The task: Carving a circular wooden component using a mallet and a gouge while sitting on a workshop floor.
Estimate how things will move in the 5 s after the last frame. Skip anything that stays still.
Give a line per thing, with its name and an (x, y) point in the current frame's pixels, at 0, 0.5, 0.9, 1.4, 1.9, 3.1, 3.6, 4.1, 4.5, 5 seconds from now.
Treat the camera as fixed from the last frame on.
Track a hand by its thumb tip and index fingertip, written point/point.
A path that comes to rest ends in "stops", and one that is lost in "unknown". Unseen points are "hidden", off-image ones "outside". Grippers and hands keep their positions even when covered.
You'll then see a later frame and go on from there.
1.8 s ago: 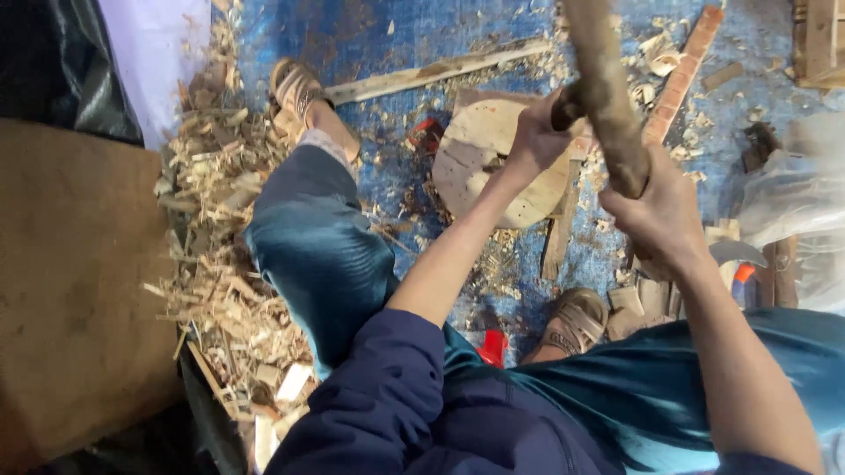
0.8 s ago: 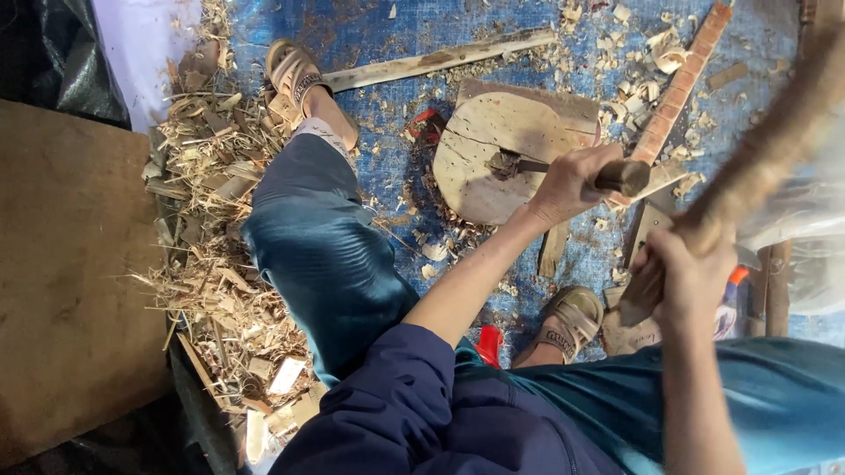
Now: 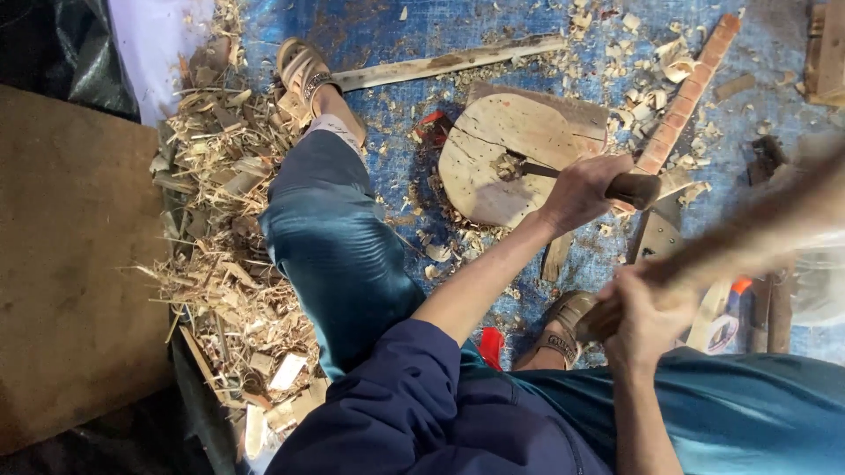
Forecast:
wooden club mallet: (726, 245) (731, 255) (725, 239) (715, 231) (648, 211) (677, 171) (653, 176) (619, 190) (627, 167) (607, 164)
wooden-handled gouge: (613, 186) (578, 168) (497, 115) (507, 116) (531, 119) (520, 111) (530, 116) (548, 120) (571, 129) (558, 126)
left hand: (636, 180)/(624, 180) (600, 165)/(603, 168) (529, 104)/(524, 116) (539, 107)/(532, 113) (565, 104)/(552, 123) (550, 106)/(544, 107) (566, 109)/(553, 117) (574, 118)/(562, 114) (590, 131)/(581, 116) (574, 138)/(577, 114)
right hand: (624, 274)/(650, 265) (643, 273)/(674, 264) (635, 269)/(649, 258) (624, 270)/(639, 260) (583, 269)/(595, 258) (622, 229)/(636, 220) (605, 236)/(618, 216) (594, 231)/(613, 215) (620, 205)/(653, 176) (592, 241)/(608, 213)

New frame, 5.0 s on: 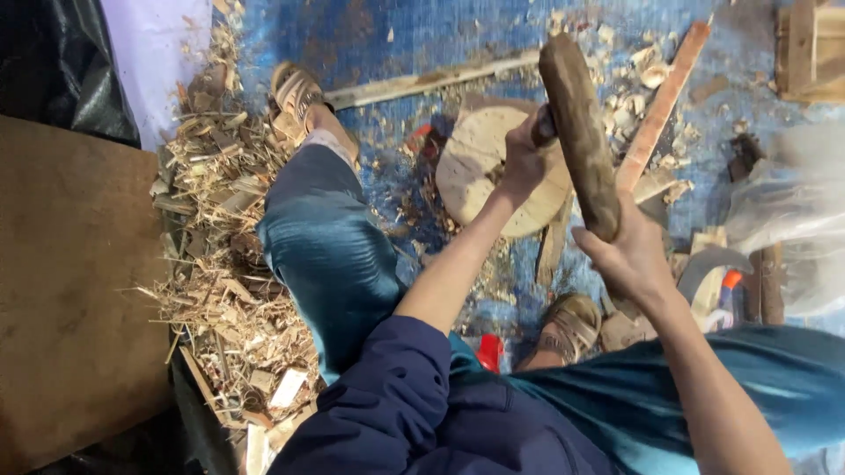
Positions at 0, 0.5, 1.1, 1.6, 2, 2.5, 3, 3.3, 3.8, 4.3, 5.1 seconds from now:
wooden club mallet: (589, 161) (666, 153) (655, 168) (645, 169) (640, 168) (632, 182) (698, 213) (674, 215) (663, 211) (652, 207) (590, 116)
wooden-handled gouge: (543, 129) (494, 111) (481, 113) (497, 119) (500, 113) (519, 110) (485, 100) (492, 107) (492, 112) (501, 114) (561, 105)
left hand: (559, 140)/(560, 117) (522, 108)/(514, 114) (513, 92)/(502, 96) (525, 116)/(517, 106) (530, 108)/(524, 105) (556, 107)/(546, 108) (518, 88)/(509, 99) (527, 96)/(513, 103) (524, 100)/(515, 107) (537, 103)/(524, 113) (592, 116)/(588, 94)
right hand: (580, 236)/(594, 208) (626, 208)/(634, 203) (619, 205)/(621, 204) (611, 206)/(615, 205) (608, 208)/(612, 206) (611, 200)/(600, 199) (702, 201)/(689, 204) (678, 202)/(660, 200) (664, 199)/(647, 199) (655, 199)/(640, 198) (591, 196)/(605, 175)

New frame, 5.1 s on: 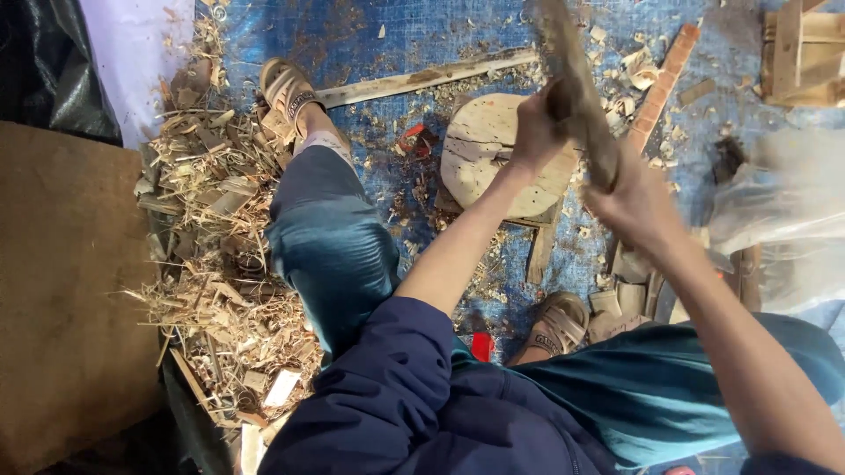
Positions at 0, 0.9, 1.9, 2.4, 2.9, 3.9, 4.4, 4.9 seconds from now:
wooden club mallet: (588, 116) (614, 191) (590, 156) stops
wooden-handled gouge: (556, 106) (484, 113) (490, 119) (497, 118) (501, 118) (488, 144) stops
left hand: (586, 116)/(582, 95) (511, 102)/(505, 105) (518, 107)/(510, 104) (525, 107)/(517, 113) (529, 110)/(518, 118) (511, 155)/(506, 151) (515, 160)/(504, 157) (509, 162)/(505, 159)
right hand: (587, 195)/(601, 174) (588, 222)/(609, 218) unknown

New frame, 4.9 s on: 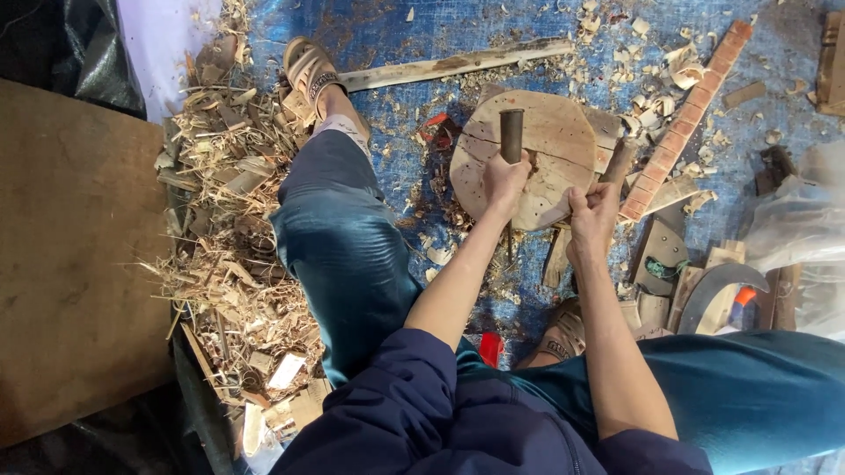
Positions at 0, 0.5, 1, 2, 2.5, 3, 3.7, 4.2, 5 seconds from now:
wooden club mallet: (618, 166) (618, 166) (618, 166) (618, 166) (618, 166) (618, 166) (608, 201) (664, 111) (704, 129)
wooden-handled gouge: (511, 148) (519, 141) (501, 108) (503, 133) (512, 138) (510, 138) (516, 137) (546, 121) (504, 117)
left hand: (529, 162)/(526, 159) (530, 160)/(523, 158) (541, 103)/(530, 108) (547, 122)/(530, 149) (555, 128)/(543, 146) (553, 132)/(536, 150) (555, 134)/(541, 143) (574, 127)/(568, 124) (537, 109)/(527, 118)
right hand: (578, 184)/(587, 188) (578, 182)/(586, 186) (589, 171)/(607, 171) (584, 171)/(596, 175) (584, 173)/(596, 175) (597, 177)/(607, 179) (591, 237)/(616, 237) (636, 185)/(677, 136) (678, 194)/(670, 161)

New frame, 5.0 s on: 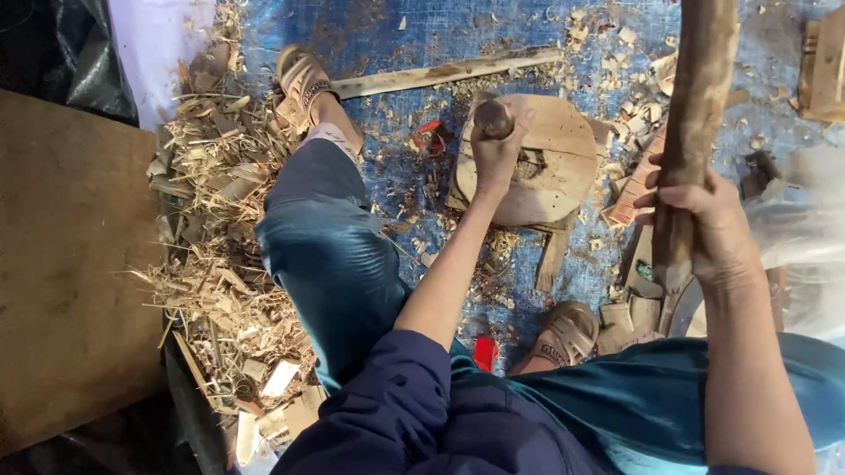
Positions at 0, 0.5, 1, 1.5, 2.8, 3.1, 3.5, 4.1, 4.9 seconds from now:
wooden club mallet: (689, 129) (643, 138) (610, 149) (553, 164) (673, 139) (635, 175) (613, 171) (661, 135) (626, 170)
wooden-handled gouge: (495, 123) (493, 128) (510, 126) hidden (489, 121) (468, 100) (435, 143) (481, 154) (465, 171)
round wooden disc with center hole: (527, 160) (527, 160) (527, 160) (527, 160) (527, 160) (527, 160) (515, 154) (538, 119) (497, 118)
left hand: (527, 114)/(518, 124) (523, 118)/(509, 121) (544, 117)/(535, 120) (551, 139)/(548, 123) (517, 109)/(514, 111) (495, 101)/(485, 107) (462, 149)/(455, 147) (504, 140)/(496, 138) (474, 148)/(454, 146)
right hand: (668, 193)/(659, 162) (621, 202)/(619, 168) (595, 211)/(603, 176) (564, 219)/(563, 123) (631, 179)/(664, 133) (613, 188)/(616, 181) (597, 171)/(598, 169) (607, 173)/(637, 140) (592, 195)/(616, 173)

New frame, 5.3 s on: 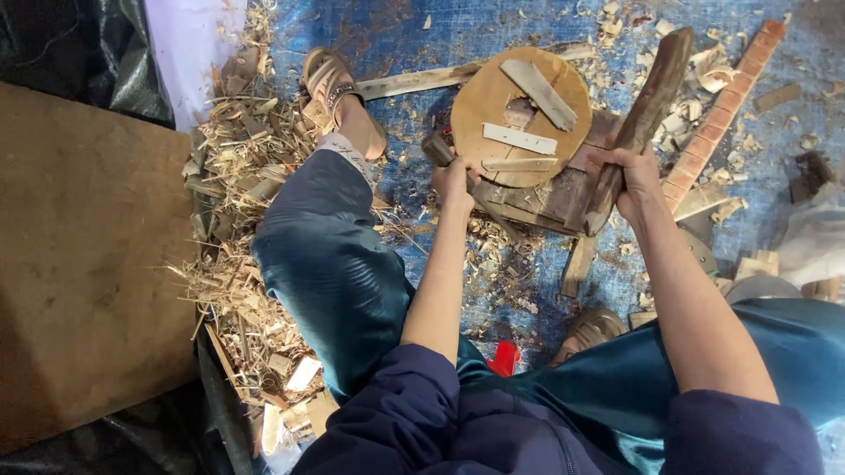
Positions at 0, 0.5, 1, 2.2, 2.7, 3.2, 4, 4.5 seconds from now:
wooden club mallet: (636, 129) (617, 161) (666, 183) (665, 166) (647, 161) (647, 151) (630, 129) (579, 157)
wooden-handled gouge: (449, 164) (449, 138) (484, 88) (538, 110) (562, 101) (570, 101) (583, 113) (592, 114)
round wooden disc with center hole: (522, 117) (534, 123) (548, 151) stops
left hand: (467, 161)/(456, 154) (471, 150)/(465, 146) (525, 71)/(516, 63) (572, 105)/(568, 104) (594, 103)/(584, 100) (600, 106)/(593, 100) (612, 120)/(610, 96) (579, 108)/(587, 96)
right hand: (599, 157)/(621, 138) (585, 178)/(606, 155) (621, 211)/(644, 189) (621, 202)/(641, 176) (611, 207)/(629, 182) (619, 211)/(637, 176) (636, 205)/(660, 142) (601, 222)/(607, 173)

